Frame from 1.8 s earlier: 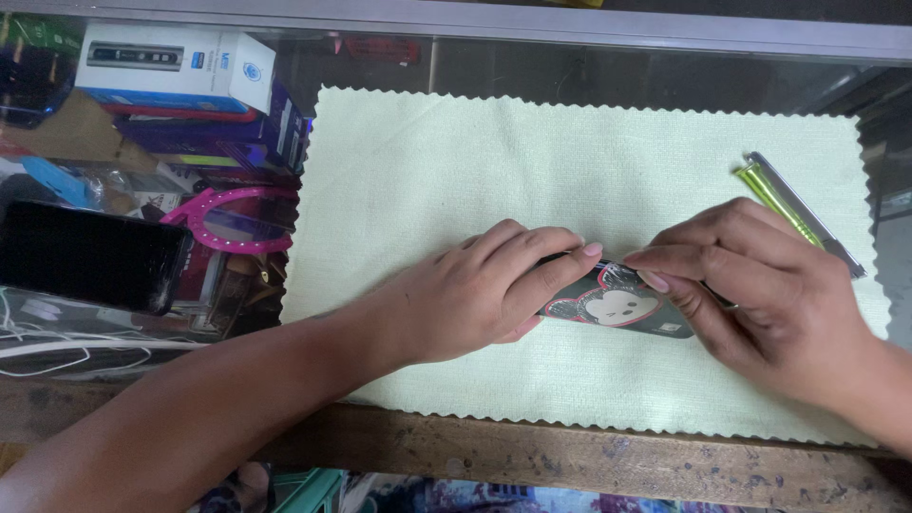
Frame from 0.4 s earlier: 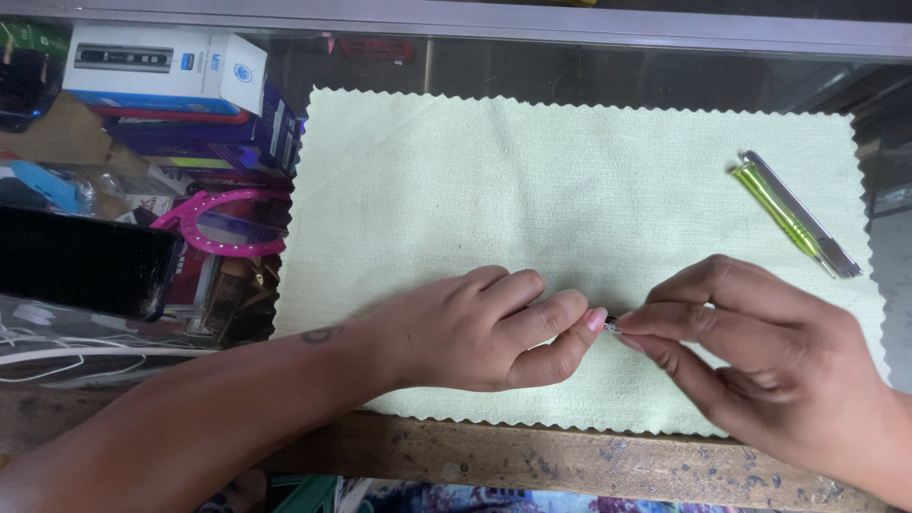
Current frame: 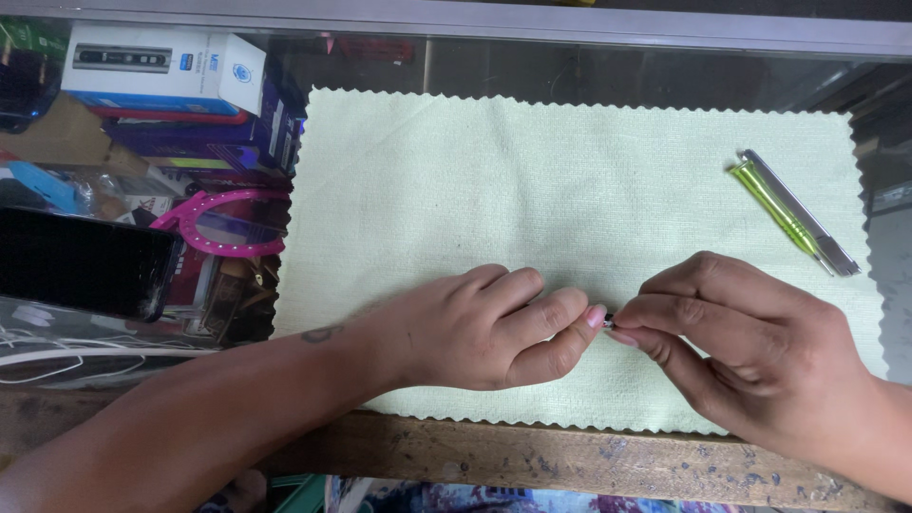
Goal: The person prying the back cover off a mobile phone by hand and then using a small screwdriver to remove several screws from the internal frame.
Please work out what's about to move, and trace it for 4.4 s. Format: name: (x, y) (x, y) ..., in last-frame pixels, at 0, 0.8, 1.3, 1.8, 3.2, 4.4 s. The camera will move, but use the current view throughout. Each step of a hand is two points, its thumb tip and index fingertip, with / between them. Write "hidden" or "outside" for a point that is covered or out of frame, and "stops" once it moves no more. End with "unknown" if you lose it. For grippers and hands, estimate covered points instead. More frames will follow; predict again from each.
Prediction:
mobile phone body: (607, 319) (604, 310) (605, 307) (602, 305) stops
left hand: (559, 328)/(596, 314) (557, 325)/(591, 301) (550, 324)/(593, 300) (552, 324)/(593, 294) (555, 318)/(591, 284) (554, 315)/(593, 275)
right hand: (637, 341)/(629, 318) (638, 332)/(619, 307) (633, 331)/(626, 305) (622, 331)/(629, 302) (633, 318)/(641, 294) (653, 306)/(638, 277)

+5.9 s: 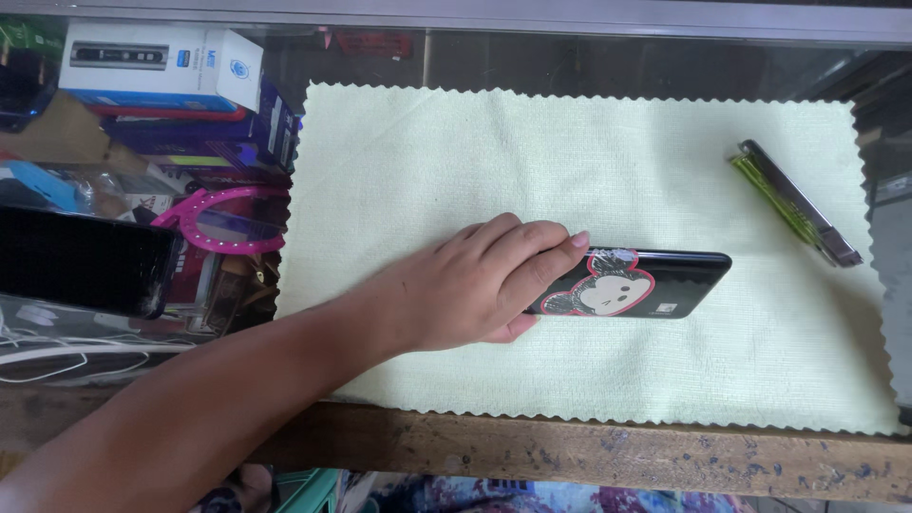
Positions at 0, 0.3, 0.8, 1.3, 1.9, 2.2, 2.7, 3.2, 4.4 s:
mobile phone body: (598, 276) (597, 279) (605, 259) (560, 268) (551, 295) (575, 261) (607, 259) (608, 256) (625, 218)
black phone back cover with Mickey sticker: (598, 286) (598, 289) (605, 262) (569, 268) (561, 295) (579, 269) (613, 265) (613, 263) (631, 220)
left hand: (534, 317)/(582, 241) (531, 327)/(577, 244) (557, 315)/(546, 142) (567, 335)/(576, 208) (557, 356)/(594, 226) (559, 311)/(615, 204) (602, 301)/(637, 200) (600, 298)/(627, 208) (590, 268)/(622, 161)
right hand: (719, 235)/(711, 215) (713, 231)/(701, 201) (639, 262)/(625, 217) (607, 267)/(576, 253) (592, 304)/(609, 204) (626, 284)/(618, 209) (641, 273)/(654, 193) (646, 271)/(685, 192) (625, 253)/(660, 180)

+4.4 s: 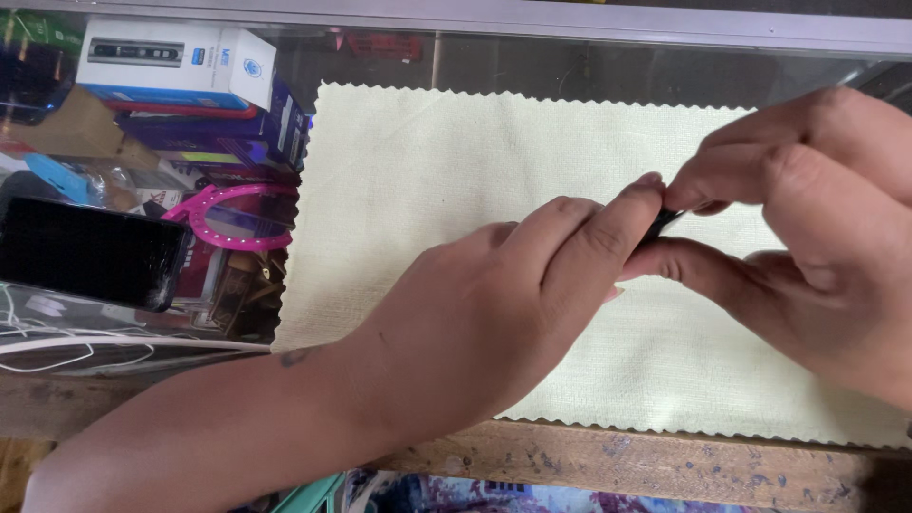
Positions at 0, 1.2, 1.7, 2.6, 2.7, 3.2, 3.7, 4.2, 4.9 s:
mobile phone body: (648, 231) (623, 250) (608, 267) (635, 268) (633, 268) (632, 262) (614, 268) (584, 301) (580, 300)
black phone back cover with Mickey sticker: (654, 234) (630, 269) (611, 280) (634, 284) (631, 284) (630, 283) (614, 277) (588, 301) (582, 300)
left hand: (610, 283)/(650, 174) (609, 306)/(633, 204) (561, 298)/(579, 270) (563, 298)/(574, 273) (558, 296)/(571, 272) (551, 289)/(562, 279) (562, 260)/(566, 247) (572, 388)/(568, 238) (547, 366)/(551, 242)
right hand: (644, 265)/(686, 192) (658, 259)/(672, 210) (618, 287)/(624, 254) (713, 293)/(726, 263) (723, 292)/(736, 260) (732, 283)/(769, 250) (640, 315)/(632, 204) (629, 376)/(615, 240) (616, 369)/(598, 233)

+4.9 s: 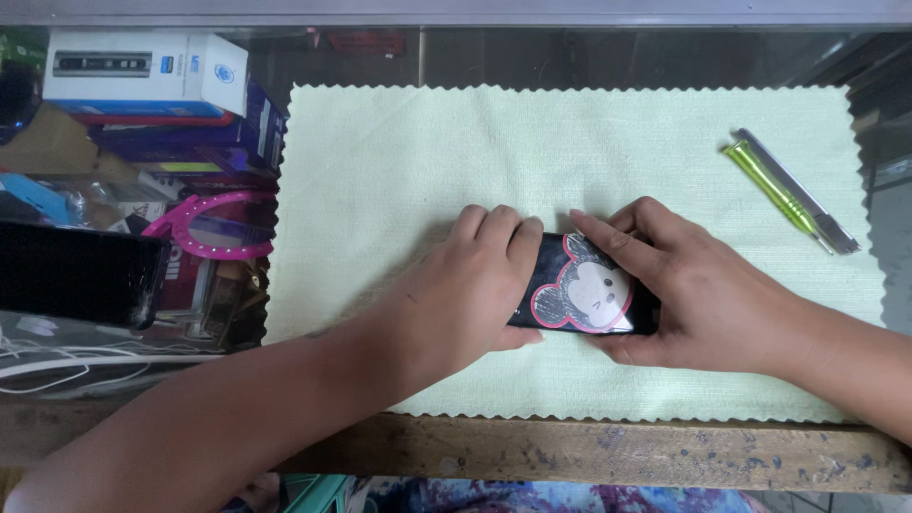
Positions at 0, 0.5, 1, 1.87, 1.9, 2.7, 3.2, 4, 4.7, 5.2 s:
mobile phone body: (559, 282) (565, 282) (572, 289) (580, 240) (580, 240) (578, 236) (581, 247) (596, 256) (589, 262) (584, 265)
black phone back cover with Mickey sticker: (561, 282) (555, 280) (577, 271) (590, 223) (591, 221) (592, 202) (591, 213) (602, 206) (639, 134) (644, 91)
left hand: (531, 349)/(527, 227) (521, 337)/(527, 220) (523, 307)/(535, 221) (528, 241)/(552, 221) (527, 240)/(551, 221) (533, 239)/(529, 217) (525, 238)/(528, 222) (530, 260)/(551, 239) (513, 268)/(562, 171) (513, 277)/(556, 253)
right hand: (599, 348)/(573, 216) (616, 343)/(584, 222) (634, 328)/(587, 243) (625, 237)/(599, 229) (625, 234)/(597, 226) (616, 230)/(596, 221) (628, 220)/(602, 221) (613, 198)/(594, 187) (677, 120)/(670, 102) (707, 79)/(700, 56)

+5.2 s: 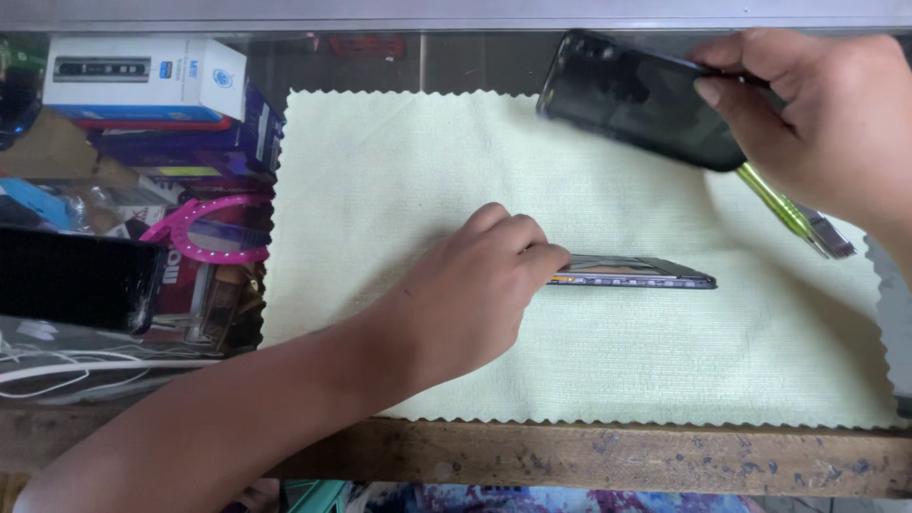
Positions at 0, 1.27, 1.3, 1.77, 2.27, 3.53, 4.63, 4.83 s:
mobile phone body: (587, 272) (583, 285) (584, 285) (579, 279) (544, 278) (546, 285) stops
black phone back cover with Mickey sticker: (648, 103) (789, 73) stops
small green screwdriver: (772, 200) (772, 200) (772, 200) (754, 132) (761, 138) hidden (679, 107) (673, 69)
left hand: (515, 285)/(558, 260) (545, 310)/(546, 276) (545, 309)/(544, 277) (557, 310)/(591, 262) (520, 319)/(559, 270) (518, 354)/(530, 273) (519, 349)/(569, 282) (520, 350)/(569, 283)
right hand: (709, 83)/(702, 60) (802, 158)/(797, 140) (799, 164)/(797, 148) (770, 177)/(780, 145) (779, 188)/(802, 173) unknown

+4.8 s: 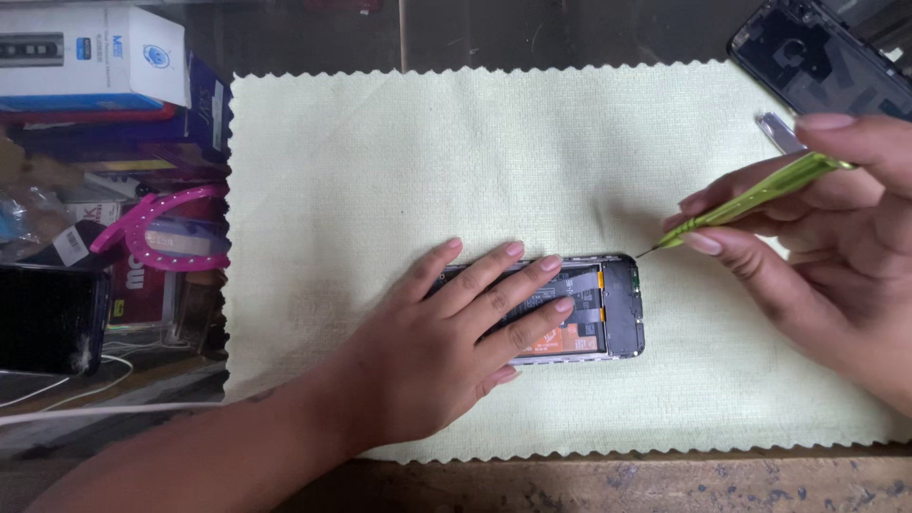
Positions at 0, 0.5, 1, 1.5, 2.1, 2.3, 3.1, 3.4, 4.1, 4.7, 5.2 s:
small green screwdriver: (748, 201) (736, 180) (719, 215) (699, 237) (657, 255) (660, 241) (646, 261) (641, 255) (647, 259) (654, 268) (661, 270)
right hand: (715, 231)/(803, 119) (702, 215)/(791, 96) (690, 250)/(756, 148) (679, 274)/(725, 191) (688, 282)/(676, 258) (693, 239)/(684, 219) (694, 281)/(671, 265) (647, 301)/(648, 249) (672, 266)/(665, 240) (668, 295)/(672, 265) (656, 302)/(652, 266)

